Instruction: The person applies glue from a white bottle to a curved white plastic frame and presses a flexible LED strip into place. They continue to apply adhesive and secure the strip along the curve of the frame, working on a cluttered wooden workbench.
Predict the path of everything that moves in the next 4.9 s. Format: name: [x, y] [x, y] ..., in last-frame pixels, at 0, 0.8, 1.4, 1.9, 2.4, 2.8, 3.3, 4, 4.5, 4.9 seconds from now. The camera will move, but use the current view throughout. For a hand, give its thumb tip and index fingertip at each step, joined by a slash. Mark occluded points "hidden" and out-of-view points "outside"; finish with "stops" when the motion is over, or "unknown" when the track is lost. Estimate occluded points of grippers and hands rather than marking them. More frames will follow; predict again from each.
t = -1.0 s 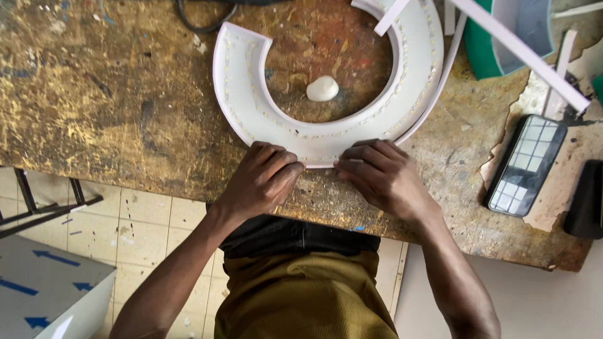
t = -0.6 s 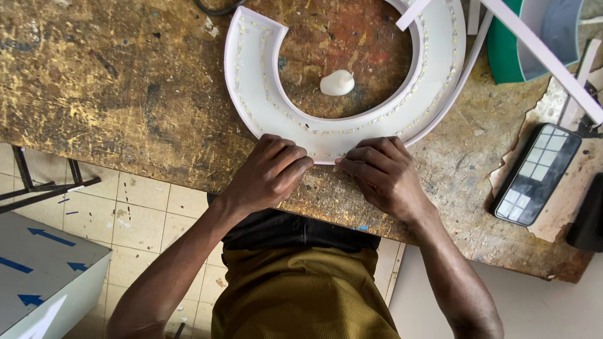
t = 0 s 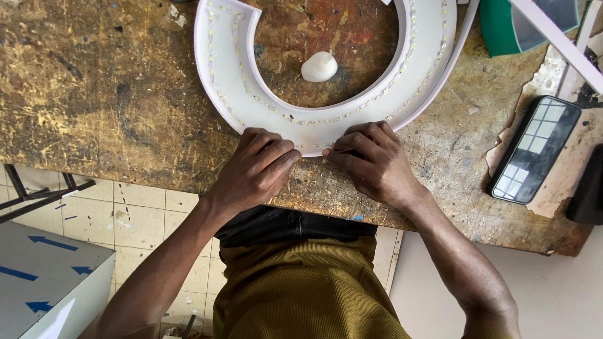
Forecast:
white glue bottle: [318, 67] [318, 67] [318, 67] [318, 67] [318, 67] [318, 67] [318, 67] [316, 66] [363, 110] [360, 115]
white C-shaped plastic frame: [318, 130] [319, 129] [295, 130] stops
long flexible white edging strip: [426, 104] [427, 103] [406, 103] [403, 104] [404, 104] [407, 102] [410, 102] [412, 101] [429, 66] [415, 83]
left hand: [292, 159]/[298, 157] [296, 162]/[298, 163] [246, 152]/[255, 157] [254, 157]/[265, 163] [257, 155]/[262, 162] [277, 161]/[282, 161] [294, 158]/[295, 162] [295, 158]/[294, 157] [297, 154]/[294, 159] [294, 161]/[298, 151]
right hand: [342, 152]/[329, 161] [340, 151]/[330, 162] [294, 158]/[289, 166] [293, 157]/[289, 165] [310, 154]/[302, 157] [315, 154]/[308, 162] [323, 153]/[311, 157] [308, 83]/[307, 38] [348, 129]/[367, 96] [339, 116]/[345, 100]

